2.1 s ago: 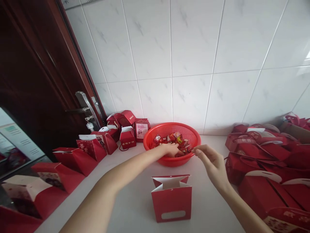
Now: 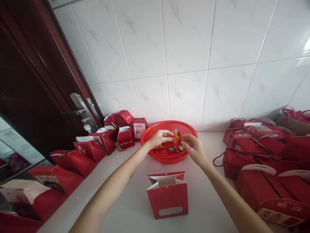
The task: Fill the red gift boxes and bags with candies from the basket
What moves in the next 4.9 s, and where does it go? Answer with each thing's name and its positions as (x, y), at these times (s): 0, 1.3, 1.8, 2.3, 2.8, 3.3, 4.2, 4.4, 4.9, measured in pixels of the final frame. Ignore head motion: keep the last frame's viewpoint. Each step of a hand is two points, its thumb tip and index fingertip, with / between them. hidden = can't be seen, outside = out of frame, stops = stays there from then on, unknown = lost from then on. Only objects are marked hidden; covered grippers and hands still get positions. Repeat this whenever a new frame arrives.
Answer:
red and gold candy packet: hidden hidden hidden hidden hidden (158, 143) (166, 141) (171, 137) (179, 130)
small green wrapped candy: hidden hidden hidden (163, 141) (163, 135) (167, 146) stops
left hand: (173, 140)/(174, 137) (167, 153)/(167, 150) (164, 154)/(163, 151) (169, 147)/(164, 147) (168, 129)/(167, 140) (167, 137)/(165, 140) (172, 133)/(165, 139) (174, 130)/(172, 134) (168, 127)/(167, 129)
right hand: (181, 141)/(181, 139) (183, 133)/(185, 134) (183, 133)/(185, 133) (181, 133)/(184, 134) (181, 133)/(184, 134) (181, 134)/(183, 135) (181, 132)/(182, 135) (178, 133)/(180, 135) (182, 131)/(184, 133)

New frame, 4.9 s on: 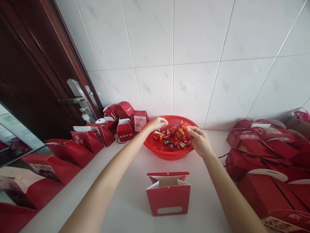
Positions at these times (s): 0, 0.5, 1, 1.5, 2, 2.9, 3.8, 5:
red candy packet with yellow lettering: (181, 133) (182, 132) (183, 131) (182, 132) (184, 131) (185, 132) (188, 132) (180, 134)
red candy packet with white heart label: hidden hidden hidden hidden (169, 128) (179, 129) (182, 128) (175, 129)
left hand: (170, 122)/(169, 124) (163, 132)/(162, 132) (170, 135)/(169, 135) (174, 137)/(173, 135) (168, 129)/(167, 123) (180, 128)/(178, 124) (173, 152)/(175, 150) (166, 134)/(166, 128)

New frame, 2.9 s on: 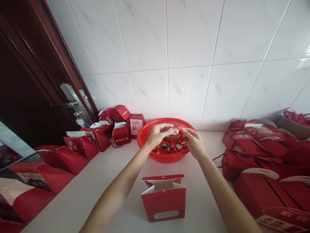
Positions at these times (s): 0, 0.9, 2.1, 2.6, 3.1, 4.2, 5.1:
red candy packet with yellow lettering: (181, 134) (183, 134) (175, 137) (174, 137) (169, 142) (170, 143) (173, 145)
red candy packet with white heart label: (175, 131) (177, 130) (170, 132) (170, 136) (165, 136) (165, 139) (166, 146)
dark red and pink wrapped candy: hidden hidden (158, 134) (159, 138) (160, 141) (159, 140) hidden
red and gold candy packet: (181, 127) (183, 126) (175, 125) (173, 126) (166, 131) stops
left hand: (175, 131)/(174, 127) (170, 154)/(172, 152) (162, 137)/(161, 131) (162, 144)/(159, 131) (165, 145)/(162, 135) (164, 140)/(163, 138) (162, 142)/(163, 145)
right hand: (182, 129)/(181, 131) (186, 127)/(186, 129) (179, 128)/(180, 131) (177, 130)/(178, 133) (166, 137)/(171, 143) (167, 136)/(174, 144) (170, 137)/(174, 142)

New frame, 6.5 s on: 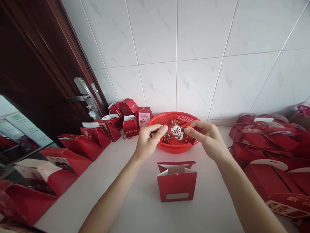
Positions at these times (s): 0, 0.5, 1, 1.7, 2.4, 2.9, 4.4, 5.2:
red candy packet with yellow lettering: (186, 133) (190, 131) (189, 130) (190, 126) (189, 133) (189, 134) stops
red candy packet with white heart label: (177, 131) (181, 132) (182, 131) (178, 128) (180, 127) (181, 127) (179, 128) (179, 128)
left hand: (167, 127)/(160, 139) (171, 131)/(160, 143) (172, 129)/(167, 141) (171, 136)/(177, 130) (167, 134)/(175, 133) (167, 133)/(176, 131) (173, 135)/(173, 127) (172, 136)/(173, 128)
right hand: (185, 128)/(187, 134) (188, 124)/(189, 132) (190, 124)/(190, 132) (196, 120)/(198, 126) (190, 125)/(192, 132) (190, 125)/(193, 132) (188, 127)/(192, 133) (187, 128)/(192, 134)

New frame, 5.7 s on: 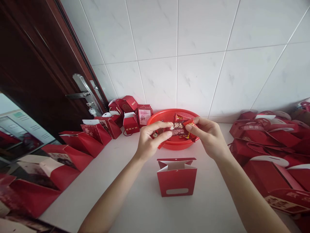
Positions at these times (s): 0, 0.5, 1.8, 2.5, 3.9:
red candy packet with yellow lettering: (186, 131) (187, 131) (193, 131) (190, 129) (183, 138)
right hand: (186, 124)/(191, 131) (187, 125)/(191, 132) (190, 123)/(191, 125) (191, 120)/(188, 122) (179, 127)/(180, 131)

